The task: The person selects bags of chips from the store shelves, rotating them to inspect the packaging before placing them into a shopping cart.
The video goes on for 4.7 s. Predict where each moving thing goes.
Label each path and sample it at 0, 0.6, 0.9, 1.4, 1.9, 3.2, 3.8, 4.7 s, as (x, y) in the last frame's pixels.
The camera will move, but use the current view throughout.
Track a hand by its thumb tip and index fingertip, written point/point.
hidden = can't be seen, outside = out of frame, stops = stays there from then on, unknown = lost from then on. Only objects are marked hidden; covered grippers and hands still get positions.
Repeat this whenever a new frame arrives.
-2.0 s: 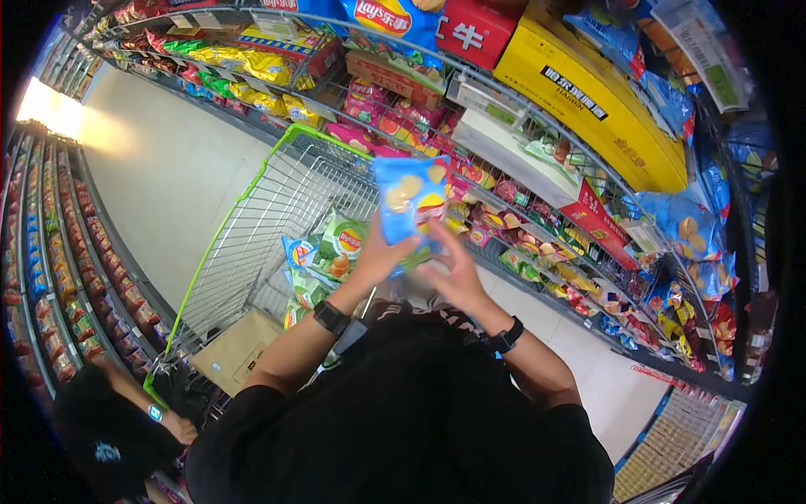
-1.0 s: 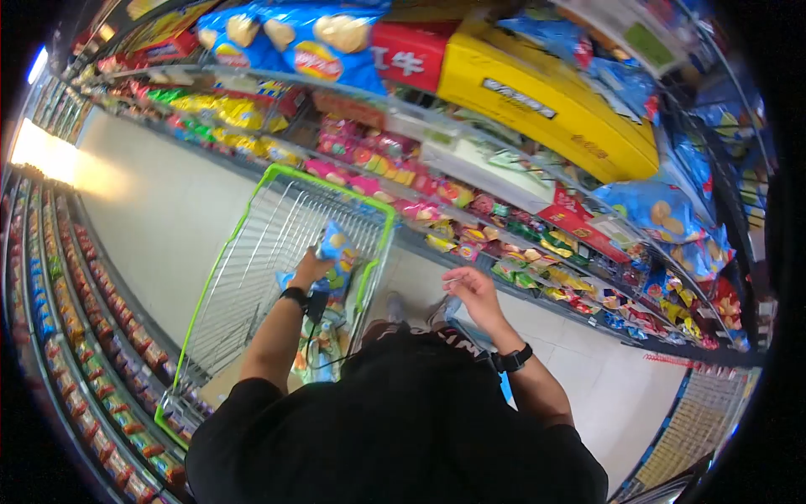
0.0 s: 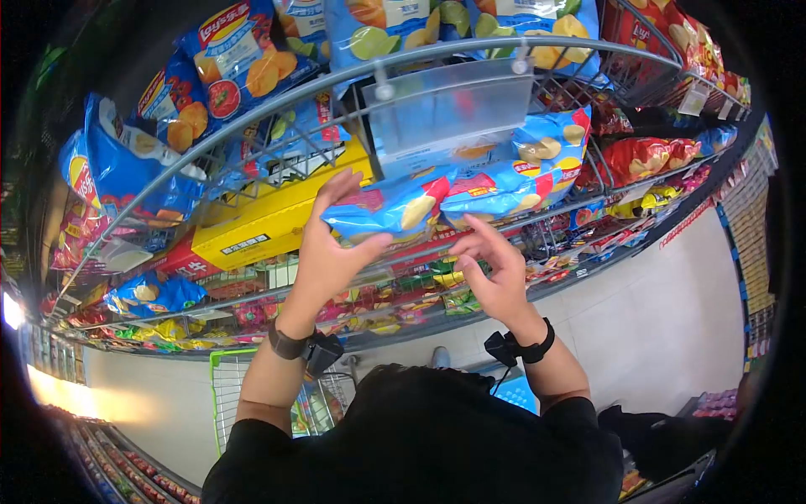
light blue lime Lay's chip bag: (388, 208) (364, 265) (365, 317) (318, 344) (345, 391) (397, 385) (407, 388) (398, 387)
left hand: (386, 235)/(353, 174) (332, 275)/(297, 245) (287, 359)/(264, 345) (272, 382)/(262, 324) (309, 398)/(322, 387) (373, 413)/(381, 400) (381, 405)/(397, 402) (366, 427)/(355, 410)
right hand: (464, 260)/(468, 217) (451, 275)/(461, 211) (407, 327)/(422, 250) (316, 377)/(321, 341) (322, 398)/(333, 393) (422, 394)/(412, 385) (414, 393)/(408, 389) (382, 403)/(390, 385)

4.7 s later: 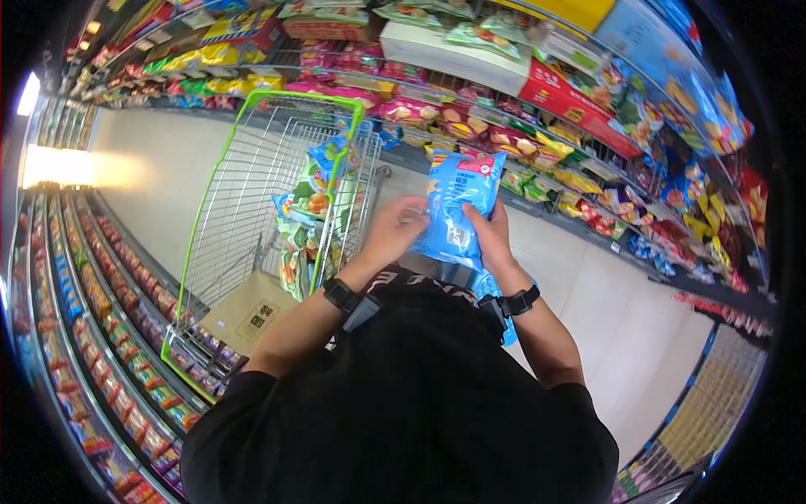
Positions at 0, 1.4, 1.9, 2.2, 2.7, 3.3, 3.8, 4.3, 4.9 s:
light blue lime Lay's chip bag: (458, 208) (278, 172) stops
light blue lime Lay's chip bag: (690, 99) (690, 99) (690, 99) (690, 99) (698, 98) (599, 234) (521, 235) (412, 235) (326, 227)
left hand: (428, 226)/(423, 199) (302, 162)/(310, 158) (529, 149)/(536, 136) (698, 110)/(703, 59) (701, 86)/(711, 74) (641, 201)/(640, 190) (527, 238)/(521, 205) (385, 241)/(382, 224) (287, 249)/(284, 241)
right hand: (465, 206)/(476, 194) (448, 197)/(443, 188) (581, 231)/(581, 221) (599, 249)/(603, 239) (603, 258)/(607, 247) (621, 278)/(624, 247) (545, 249)/(545, 236) (423, 229)/(418, 223) (300, 238)/(309, 222)

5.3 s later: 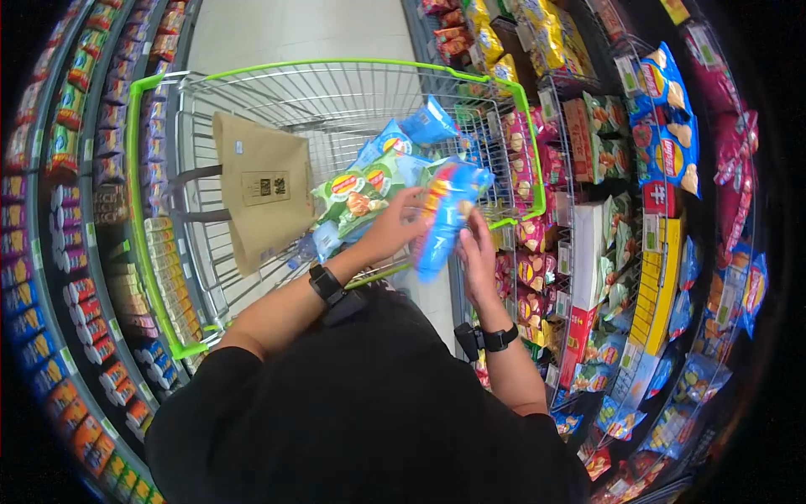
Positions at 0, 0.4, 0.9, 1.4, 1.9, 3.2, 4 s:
light blue lime Lay's chip bag: (445, 217) (405, 233) (441, 237) (440, 244) (426, 233) (412, 182) (360, 152)
left hand: (430, 223)/(426, 195) (394, 225)/(401, 208) (424, 242)/(417, 204) (429, 237)/(425, 213) (419, 208)/(426, 216) (404, 201)/(390, 177) (361, 161)/(369, 169)
right hand: (459, 233)/(465, 214) (445, 218)/(450, 195) (474, 224)/(472, 213) (495, 224)/(485, 215) (449, 232)/(435, 229) (414, 231)/(426, 203) (479, 271)/(477, 261)

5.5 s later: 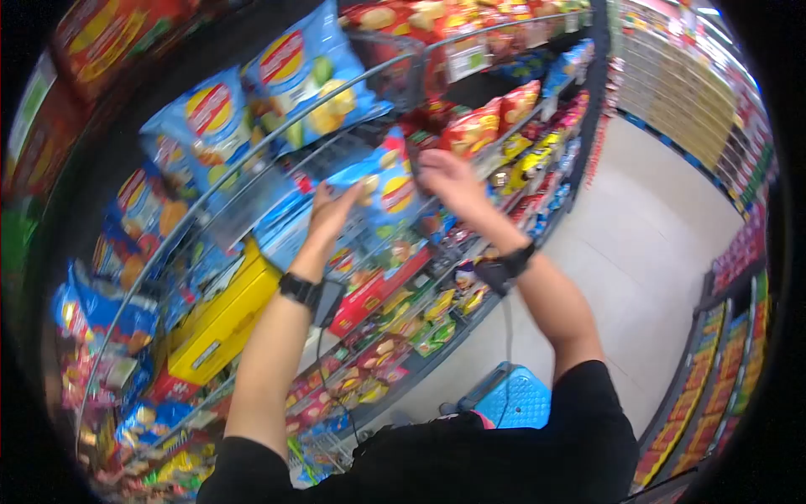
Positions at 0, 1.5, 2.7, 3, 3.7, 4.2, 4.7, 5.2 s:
light blue lime Lay's chip bag: (382, 186) (317, 452) outside outside outside outside stops
left hand: (357, 186)/(331, 178) (276, 453)/(269, 442) outside outside outside outside outside outside
right hand: (424, 177)/(424, 156) (322, 450)/(318, 432) outside outside/(280, 501) outside/(282, 503) outside stops

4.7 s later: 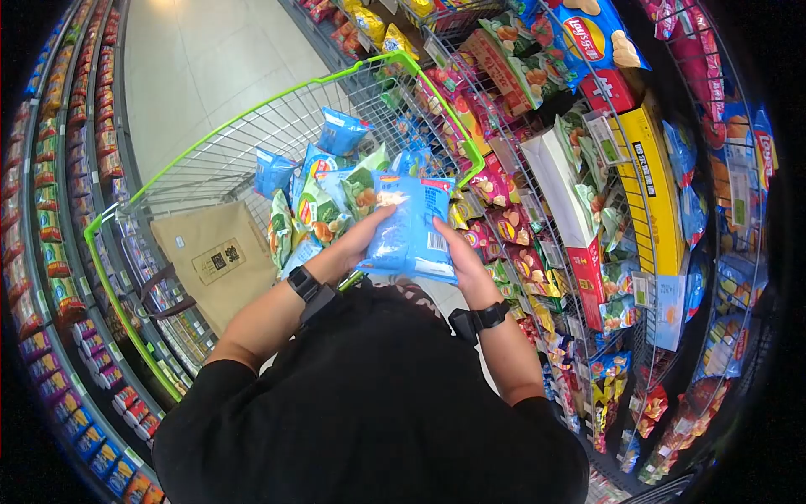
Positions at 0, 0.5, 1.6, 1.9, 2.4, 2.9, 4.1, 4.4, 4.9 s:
light blue lime Lay's chip bag: (411, 228) (406, 220) (317, 182) (319, 171) stops
dark blue Lay's chip bag: (594, 38) (594, 38) (594, 38) (594, 38) (594, 38) (588, 29) (483, 272) (487, 287) (483, 304)
left hand: (394, 206)/(409, 216) (383, 208)/(380, 198) (304, 178)/(324, 186) (324, 177)/(331, 181) (421, 217)/(414, 199) (465, 194)/(465, 182) (467, 276)/(476, 250) (511, 282)/(510, 267) (510, 297)/(502, 290)
right hand: (435, 219)/(418, 220) (423, 214)/(416, 210) (446, 211)/(442, 200) (535, 176)/(536, 162) (637, 85)/(666, 80) (634, 82)/(637, 75) (566, 294)/(568, 280) (524, 309)/(513, 286) (515, 336)/(500, 317)

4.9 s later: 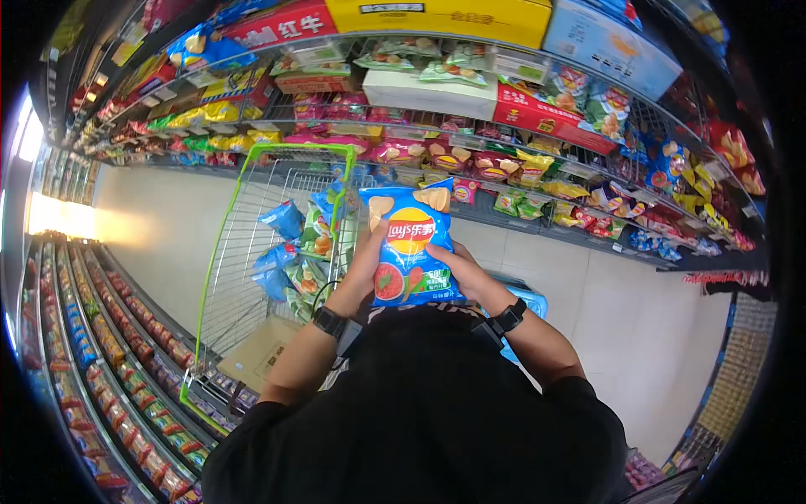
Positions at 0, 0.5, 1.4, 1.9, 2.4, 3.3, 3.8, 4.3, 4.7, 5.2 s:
dark blue Lay's chip bag: (411, 244) (459, 244) (526, 237) (535, 259) (526, 258) (530, 238) (472, 222) (360, 252) (266, 291) (277, 299)
left hand: (386, 223)/(397, 221) (451, 225)/(457, 225) (520, 254)/(522, 224) (525, 278)/(531, 249) (514, 272)/(518, 248) (512, 261)/(519, 239) (469, 236)/(467, 214) (338, 260)/(337, 251) (260, 292)/(252, 291) (284, 313)/(271, 309)
right hand: (428, 247)/(422, 242) (488, 260)/(478, 246) (545, 286)/(566, 266) (558, 294)/(556, 277) (557, 296)/(544, 272) (535, 266)/(553, 250) (506, 259)/(520, 232) (391, 252)/(392, 224) (337, 383)/(279, 321) (418, 462)/(370, 467)

